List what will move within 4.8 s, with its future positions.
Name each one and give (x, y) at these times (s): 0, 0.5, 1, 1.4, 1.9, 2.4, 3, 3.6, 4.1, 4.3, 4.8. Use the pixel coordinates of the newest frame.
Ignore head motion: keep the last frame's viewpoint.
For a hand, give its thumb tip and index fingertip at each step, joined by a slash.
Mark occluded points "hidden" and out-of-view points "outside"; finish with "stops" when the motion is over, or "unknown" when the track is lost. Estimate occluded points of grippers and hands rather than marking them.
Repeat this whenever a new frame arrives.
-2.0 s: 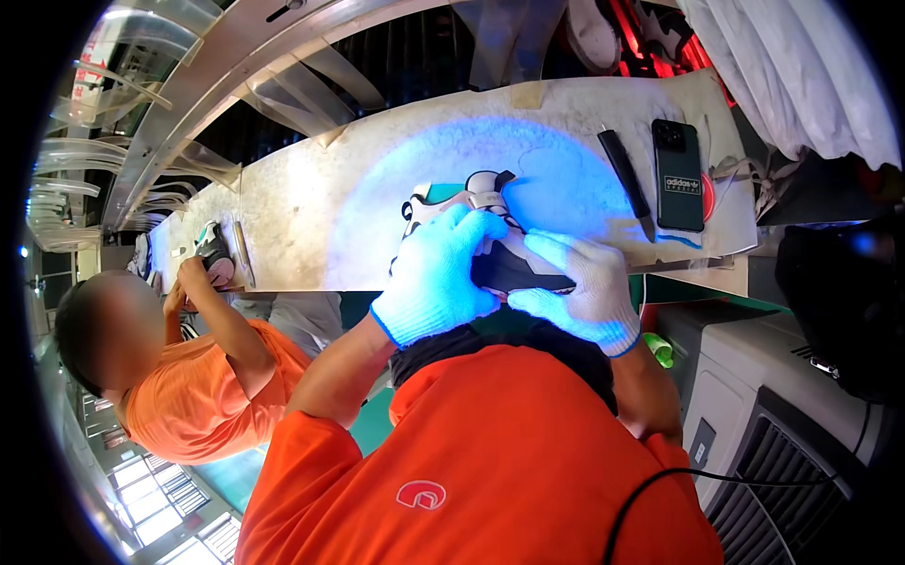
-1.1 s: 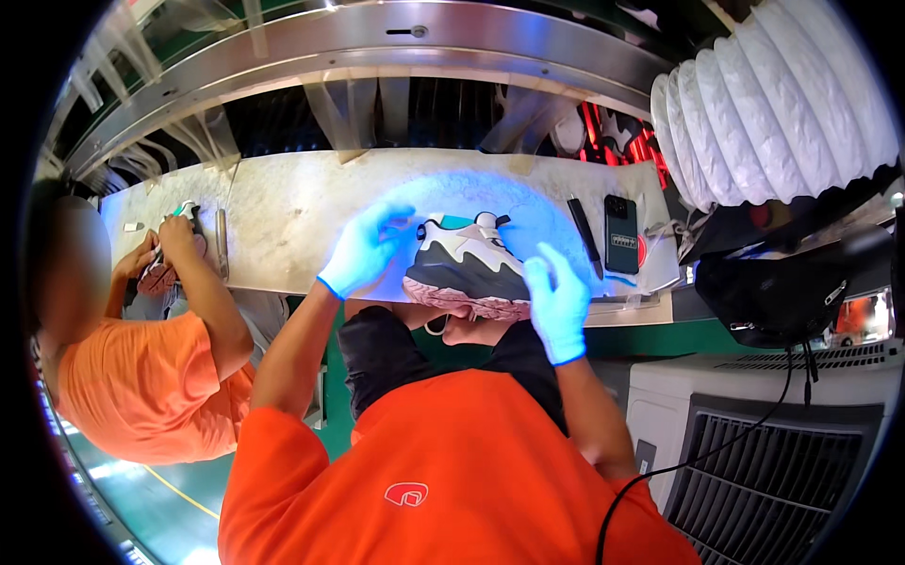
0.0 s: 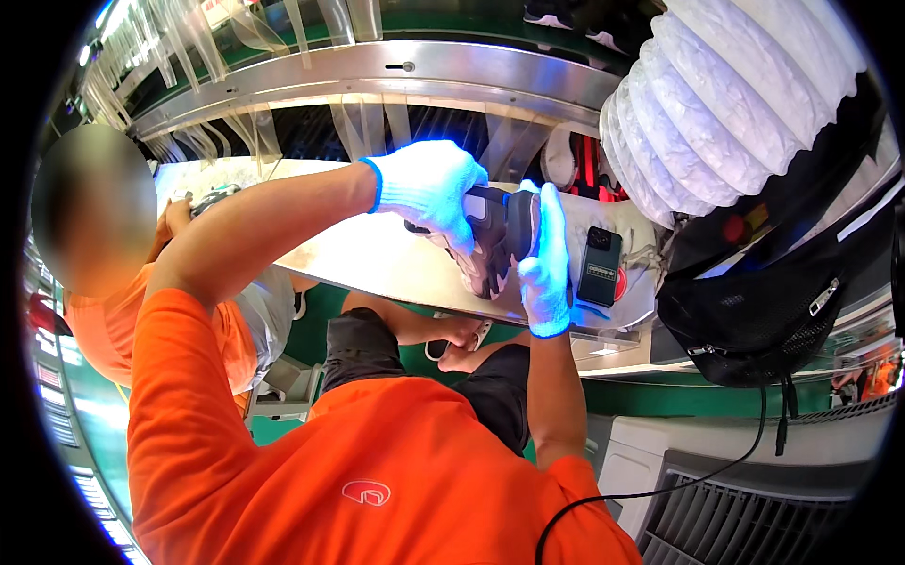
grey and black sneaker with pink sole on a teal last: (484, 237) (497, 255) (502, 270) (503, 270) (522, 268) (541, 260) (532, 269) (487, 291) (491, 304) (480, 299) (418, 255)
left hand: (468, 252)/(461, 209) (461, 276)/(477, 224) (449, 291)/(464, 227) (458, 298)/(466, 235) (486, 294)/(477, 258) (501, 267)/(505, 259) (503, 292)/(510, 248) (476, 346)/(478, 302) (472, 355)/(487, 323) (466, 346)/(483, 322) (404, 316)/(389, 195)
right hand: (524, 266)/(547, 186) (527, 309)/(540, 204) (554, 318)/(544, 235) (506, 297)/(532, 236) (549, 320)/(558, 217) (571, 260)/(583, 213) (569, 268)/(574, 223) (555, 330)/(544, 266) (554, 334)/(547, 296) (534, 320)/(528, 299) (531, 245)/(568, 225)

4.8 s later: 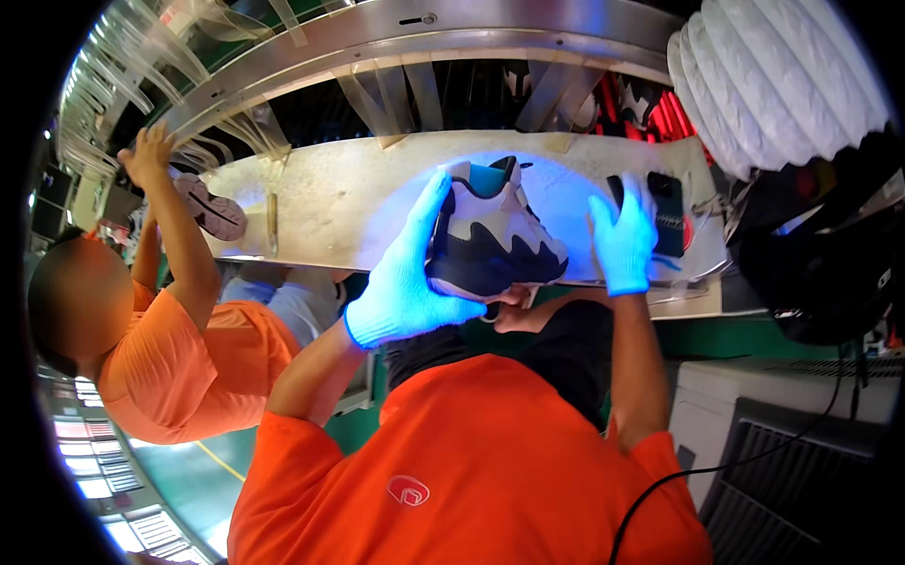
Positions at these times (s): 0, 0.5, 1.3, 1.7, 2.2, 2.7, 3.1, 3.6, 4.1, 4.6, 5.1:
grey and black sneaker with pink sole on a teal last: (489, 237) (474, 237) (479, 226) (473, 223) (462, 227) (457, 230) (455, 231) (452, 229) (458, 224) (452, 228) (526, 225)
black-handled knife: (618, 198) (592, 229) (537, 210) (543, 213) (529, 214) (513, 217) (517, 220) (521, 220) (531, 225) (523, 204) (582, 240)
left hand: (483, 308)/(441, 172) (449, 302)/(433, 196) (482, 299)/(462, 181) (467, 292)/(450, 193) (456, 280)/(428, 203) (456, 286)/(424, 209) (447, 273)/(424, 210) (446, 270)/(417, 192) (458, 264)/(430, 187) (437, 238)/(418, 194) (539, 252)/(542, 184)
right hand: (593, 200)/(627, 174) (575, 222)/(593, 218) (585, 153)/(552, 164) (592, 158)/(559, 166) (584, 165)/(550, 171) (555, 155)/(524, 162) (557, 165)/(528, 169) (558, 165)/(529, 170) (588, 168)/(567, 171) (551, 143)/(547, 172) (574, 203)/(569, 206)

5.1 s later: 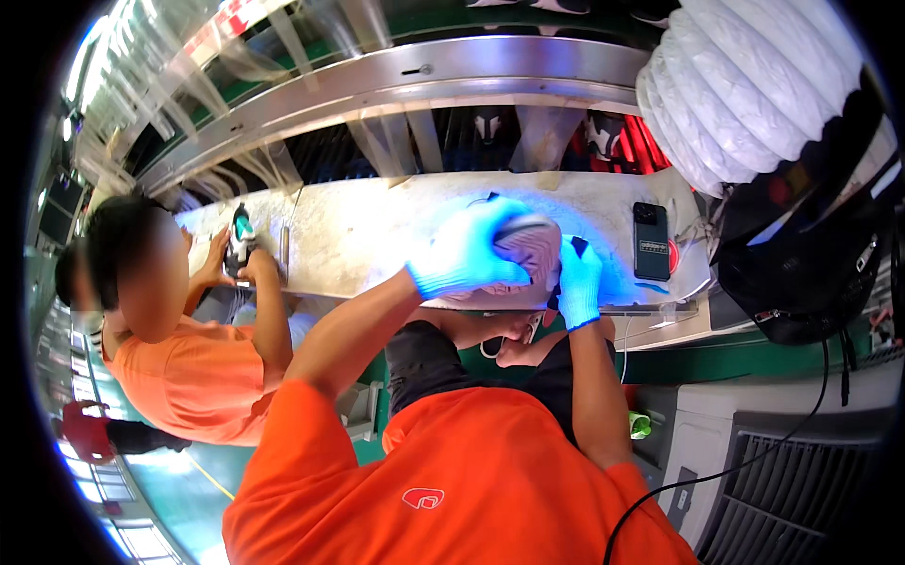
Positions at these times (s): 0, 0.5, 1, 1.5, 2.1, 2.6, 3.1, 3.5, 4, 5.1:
grey and black sneaker with pink sole on a teal last: (512, 254) (482, 257) (491, 261) (498, 272) (495, 271) (489, 273) (489, 267) (496, 264) (496, 263) (486, 260)
black-handled knife: (568, 268) (561, 255) (560, 263) (552, 254) (544, 258) (516, 242) (536, 261) (545, 259) (547, 263) (575, 267)
left hand: (524, 278)/(526, 216) (439, 301)/(442, 237) (490, 297)/(496, 208) (489, 318)/(492, 248) (506, 323)/(495, 247) (509, 321)/(499, 242) (503, 324)/(502, 260) (506, 320)/(499, 264) (509, 315)/(497, 263) (502, 310)/(479, 233)
right hand: (560, 235)/(556, 238) (524, 229)/(529, 236) (525, 233)/(531, 242) (583, 201)/(565, 213) (568, 207)/(554, 219) (525, 187)/(514, 201) (583, 209)/(564, 219) (579, 206)/(565, 216) (597, 218)/(581, 224) (533, 290)/(571, 221)

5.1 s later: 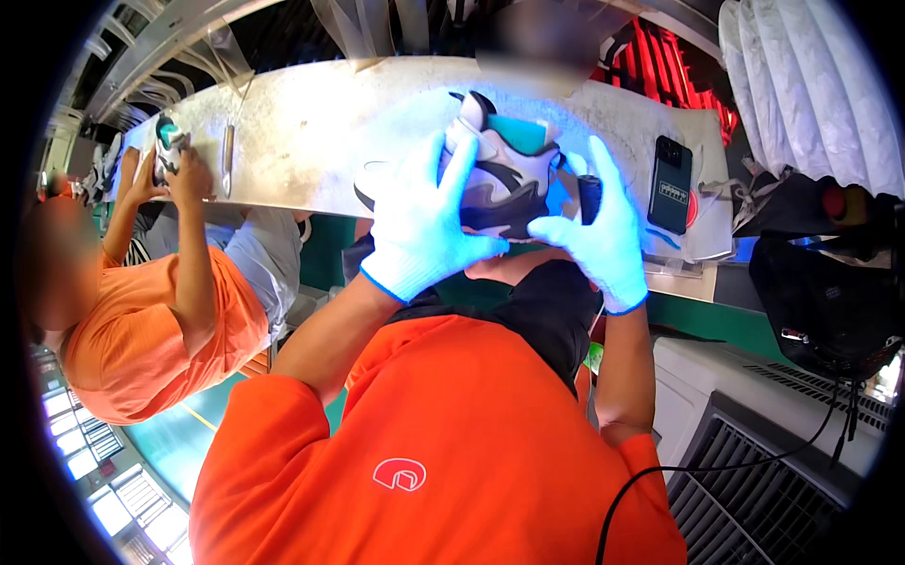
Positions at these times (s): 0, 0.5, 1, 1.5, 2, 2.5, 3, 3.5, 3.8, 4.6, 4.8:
grey and black sneaker with pink sole on a teal last: (478, 172) (472, 181) (463, 184) (468, 190) (481, 187) (482, 186) (480, 218) (482, 217) (471, 174) (457, 223) (454, 221)
black-handled knife: (590, 201) hidden hidden hidden (575, 242) (547, 222) (543, 257) (554, 255) (534, 216) (530, 199) (528, 193)
left hand: (490, 237)/(474, 137) (491, 242)/(469, 152) (442, 246)/(416, 150) (469, 243)/(435, 159) (468, 239)/(446, 150) (480, 236)/(451, 147) (471, 251)/(456, 173) (474, 251)/(449, 181) (459, 225)/(453, 134) (426, 229)/(418, 210) (427, 220)/(420, 205)
right hand: (535, 219)/(593, 141) (495, 224)/(572, 128) (489, 230)/(576, 134) (477, 236)/(576, 148) (574, 192)/(576, 173) (565, 155)/(556, 168) (561, 191)/(553, 197) (563, 211)/(545, 211) (564, 161)/(543, 172) (501, 174)/(485, 181) (497, 173)/(476, 162)

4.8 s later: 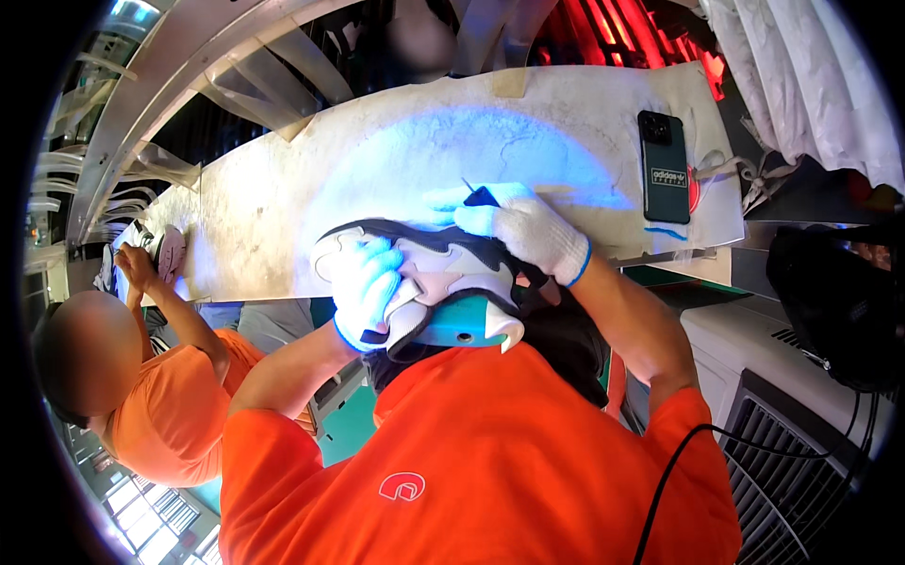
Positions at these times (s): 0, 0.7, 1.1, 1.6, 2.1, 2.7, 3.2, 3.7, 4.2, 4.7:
grey and black sneaker with pink sole on a teal last: (431, 280) (420, 161) (437, 152) (434, 154) (434, 204) hidden hidden hidden hidden hidden
black-handled knife: (502, 229) (546, 199) (531, 218) (516, 206) (585, 217) stops
grey sneaker upper on a teal last: (416, 39) (416, 39) (416, 39) (416, 39) (416, 39) (416, 39) (416, 39) (416, 39) (390, 39) (320, 189)
left hand: (406, 284)/(393, 272) (427, 195)/(379, 135) (420, 205)/(390, 124) (415, 202)/(385, 124) (401, 252)/(355, 185) (394, 227)/(359, 191) (389, 224)/(353, 193) (385, 216)/(354, 187) (441, 41)/(377, 24) (300, 216)/(342, 191)
right hand: (462, 219)/(439, 205) (550, 116)/(536, 143) (497, 204)/(514, 193) (490, 192)/(514, 185) (468, 231)/(458, 182) unknown

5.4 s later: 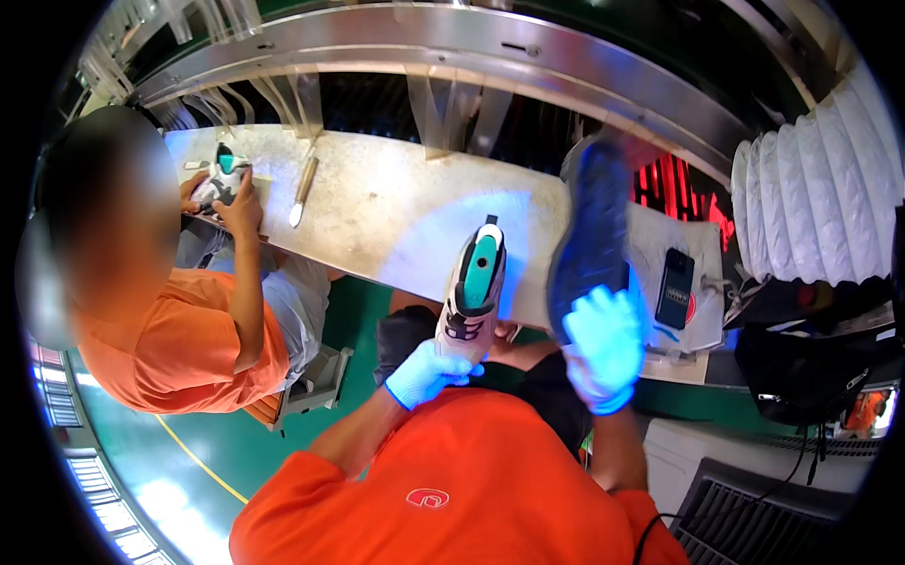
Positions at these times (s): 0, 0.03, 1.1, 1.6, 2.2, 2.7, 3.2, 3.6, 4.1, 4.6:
grey sneaker upper on a teal last: (474, 294) (474, 296) (521, 252) (559, 292) (561, 306) (554, 318) (552, 316) (553, 312) (564, 312) (569, 315)
black and pink shoe sole: (591, 240) (573, 262) (568, 305) (574, 377) (569, 375) (553, 392) (558, 385) (557, 379) (552, 381) (568, 395)
left hand: (468, 364)/(476, 347) (469, 366)/(477, 349) (498, 308)/(519, 268) (553, 336)/(565, 287) (528, 366)/(541, 354) (548, 405)/(520, 389) (556, 390)/(520, 386) (551, 392)/(516, 377) (536, 400)/(547, 330) (543, 385)/(545, 349)
right hand: (567, 333)/(571, 312) (553, 349)/(555, 330) (567, 356)/(575, 344) (598, 368)/(602, 334) (575, 381)/(591, 353) (547, 397)/(569, 381) (553, 387)/(570, 380) (548, 380)/(570, 371) (536, 378)/(594, 333) (533, 377)/(584, 337)

